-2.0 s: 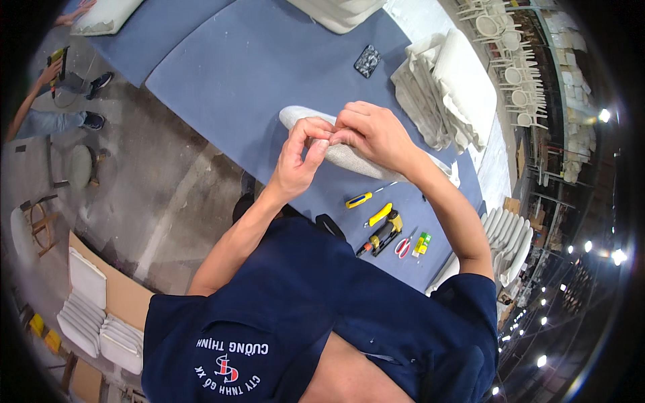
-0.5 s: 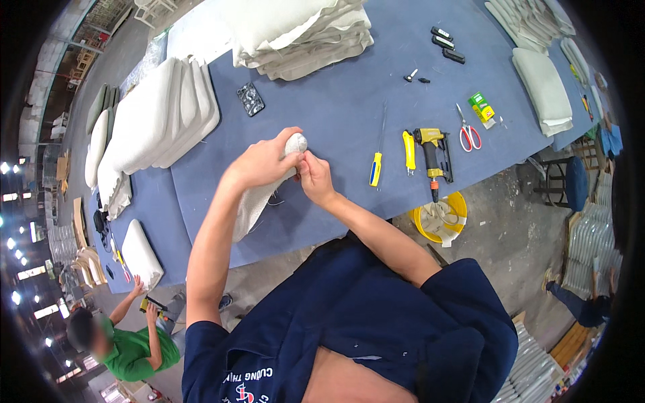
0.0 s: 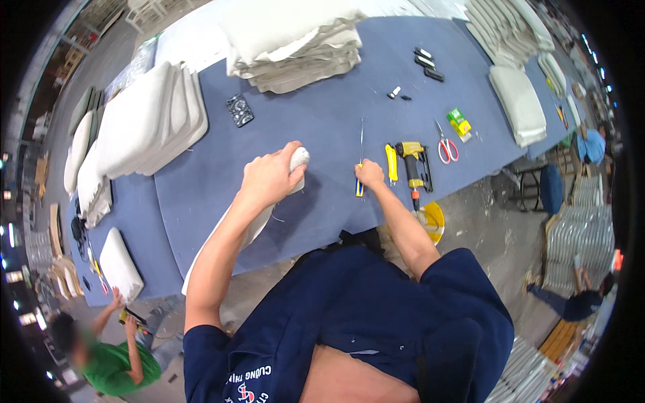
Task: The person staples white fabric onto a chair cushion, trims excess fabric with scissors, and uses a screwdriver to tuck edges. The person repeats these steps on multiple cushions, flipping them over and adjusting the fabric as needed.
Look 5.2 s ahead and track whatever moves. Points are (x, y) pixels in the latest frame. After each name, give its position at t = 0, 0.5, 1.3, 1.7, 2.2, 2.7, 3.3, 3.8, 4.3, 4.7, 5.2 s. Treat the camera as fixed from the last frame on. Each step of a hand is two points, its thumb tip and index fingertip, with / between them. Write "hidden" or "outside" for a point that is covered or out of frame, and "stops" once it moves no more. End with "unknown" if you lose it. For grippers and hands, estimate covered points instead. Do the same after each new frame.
white fabric-covered chair cushion: (258, 220) (248, 227) (247, 216) (233, 187) (244, 196) (240, 204) (240, 205) (282, 225) (202, 206) (242, 208) (254, 202)
yellow-handled screwdriver: (361, 164) (289, 86) (291, 132) (340, 172) stops
yellow and black pneumatic staple gun: (414, 167) (414, 167) (414, 167) (414, 167) (410, 154) (308, 157) (299, 146) (398, 165) (409, 173) stops
left hand: (299, 167)/(292, 148) (292, 168)/(277, 156) (291, 156)/(273, 151) (242, 107)/(232, 97) (260, 120)/(250, 104) (269, 141)/(263, 117) (264, 152)/(260, 111) (328, 154)/(332, 158) (112, 183)/(125, 182) (266, 246)/(265, 247) (308, 232)/(301, 230)
right hand: (348, 165)/(360, 164) (286, 79)/(287, 79) (297, 127)/(303, 115) (350, 157)/(356, 149) (404, 146)/(411, 140) (295, 168)/(298, 162) (290, 166)/(294, 156) (388, 170)/(400, 160) (349, 206)/(346, 205) (306, 186)/(296, 204) (311, 225)/(324, 228)

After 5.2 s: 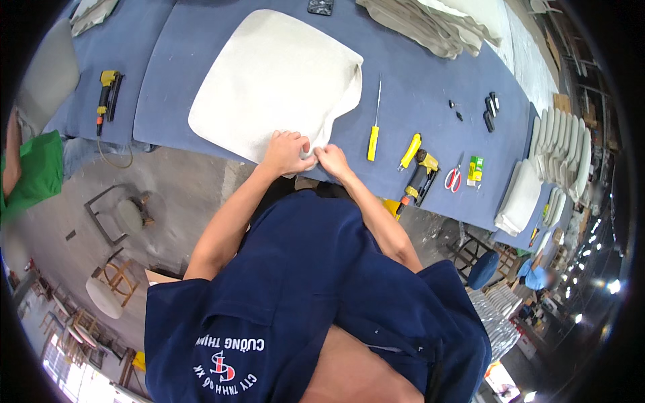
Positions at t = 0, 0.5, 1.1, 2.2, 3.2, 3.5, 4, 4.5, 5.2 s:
white fabric-covered chair cushion: (276, 89) (278, 85) (279, 90) (277, 90) (267, 93) (263, 93) stops
yellow and black pneumatic staple gun: (420, 176) (420, 176) (424, 172) (315, 173) (423, 173) (421, 179) (421, 179) (421, 179) (421, 170)
left hand: (309, 157)/(302, 149) (302, 151)/(294, 151) (302, 148)/(289, 150) (301, 152)/(290, 154) (282, 147)/(277, 148) (306, 125)/(306, 127) (307, 129)/(306, 126) (309, 143)/(306, 132) (308, 137)/(298, 138)
right hand: (312, 150)/(318, 160) (319, 145)/(318, 154) (414, 171)/(433, 175) (318, 183)/(323, 164) (406, 168)/(417, 166) (319, 148)/(318, 154) (315, 130)/(315, 141) (312, 137)/(312, 147) (411, 168)/(427, 169)

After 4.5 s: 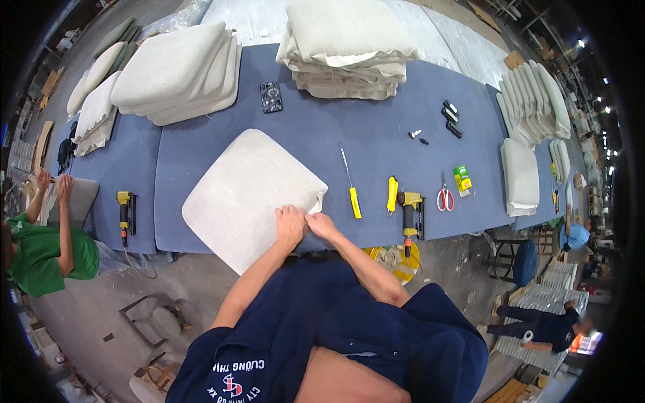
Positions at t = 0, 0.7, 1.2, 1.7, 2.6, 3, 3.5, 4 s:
white fabric-covered chair cushion: (252, 195) (251, 195) (252, 193) (252, 195) (253, 216) (251, 212) stops
yellow and black pneumatic staple gun: (411, 214) (408, 206) (316, 232) (313, 226) (324, 272) (321, 260) (319, 256) (316, 256)
left hand: (304, 223)/(298, 215) (299, 218)/(292, 223) (299, 217)/(293, 221) (300, 217)/(295, 221) (306, 243)/(301, 230) (306, 235)/(302, 228) stops
right hand: (304, 217)/(308, 226) (400, 209)/(415, 203) (321, 241)/(322, 227) (312, 235)/(319, 227) (320, 281)/(328, 268) (314, 267)/(324, 254) (312, 266)/(324, 251) (308, 265)/(319, 252)

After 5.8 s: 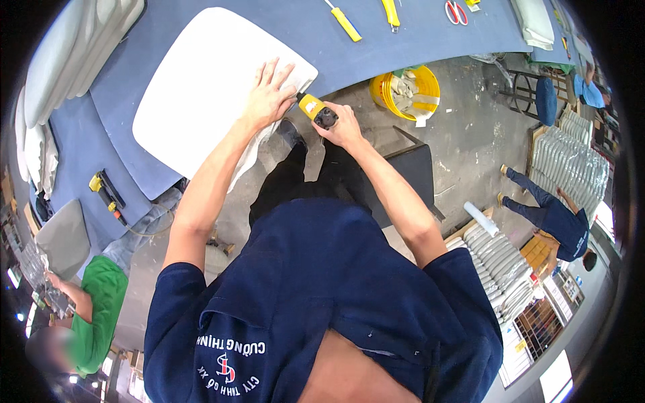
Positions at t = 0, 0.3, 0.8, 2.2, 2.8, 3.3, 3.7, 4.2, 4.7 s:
yellow and black pneumatic staple gun: (317, 111) (313, 119) (307, 123) (309, 127) (302, 124) (299, 123) (297, 132) (293, 136) (292, 141)
left hand: (293, 97)/(289, 92) (292, 96)/(289, 92) (282, 105)/(283, 100) (278, 106)/(266, 108) (278, 103)/(266, 107) (269, 112)/(261, 110) (268, 113)/(262, 113) (270, 113)/(263, 112) (262, 122)/(252, 122)
right hand: (313, 127)/(320, 104) (309, 134)/(315, 111) (305, 140)/(312, 114) (311, 141)/(314, 119) (303, 137)/(306, 117) (299, 138)/(303, 116) (299, 149)/(301, 123) (296, 149)/(299, 128) (295, 155)/(297, 134)

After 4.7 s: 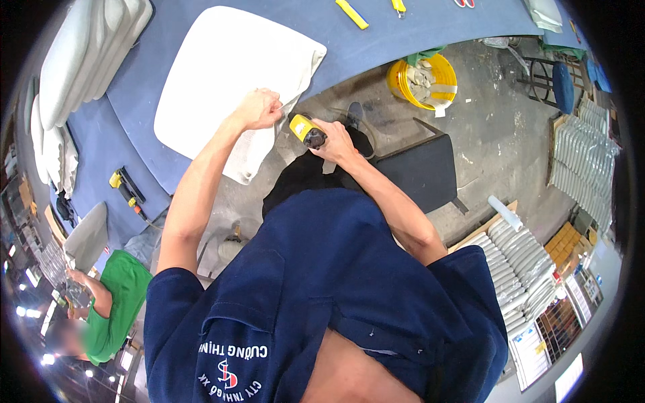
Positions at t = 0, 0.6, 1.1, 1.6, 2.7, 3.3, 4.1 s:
yellow and black pneumatic staple gun: (307, 131) (307, 130) (302, 134) (298, 136) (316, 121) stops
left hand: (278, 113)/(268, 113) (278, 118)/(268, 119) (277, 116)/(267, 118) (279, 115)/(268, 117) (286, 101)/(276, 106) (288, 111)/(276, 111) (286, 117)/(274, 117)
right hand: (311, 144)/(312, 123) (307, 142)/(310, 123) (305, 146)/(307, 129) (303, 152)/(305, 134) (322, 133)/(320, 116) (322, 132)/(320, 115) (318, 138)/(317, 122)

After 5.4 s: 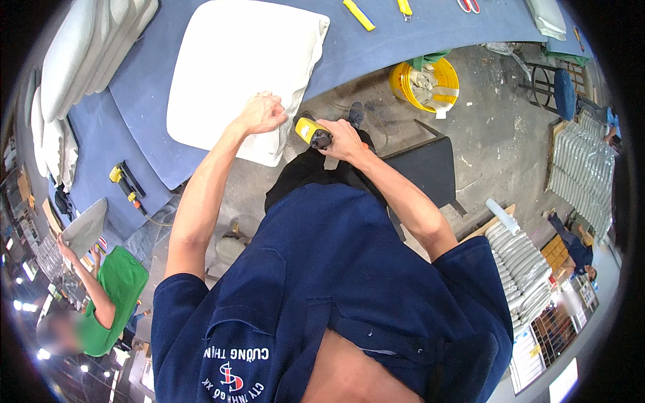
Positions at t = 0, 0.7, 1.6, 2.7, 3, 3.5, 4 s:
yellow and black pneumatic staple gun: (313, 134) (311, 136) (304, 140) (314, 136) (315, 138) (313, 141) (313, 147)
left hand: (283, 116)/(271, 119) (283, 123)/(272, 121) (283, 119)/(272, 119) (290, 122)/(278, 123) (287, 130)/(276, 131) (289, 124)/(276, 127) (285, 132)/(273, 132)
right hand: (318, 145)/(316, 130) (316, 150)/(315, 133) (311, 153)/(311, 141) (319, 148)/(318, 133) (320, 150)/(319, 135) (319, 153)/(319, 140) (318, 159)/(316, 144)

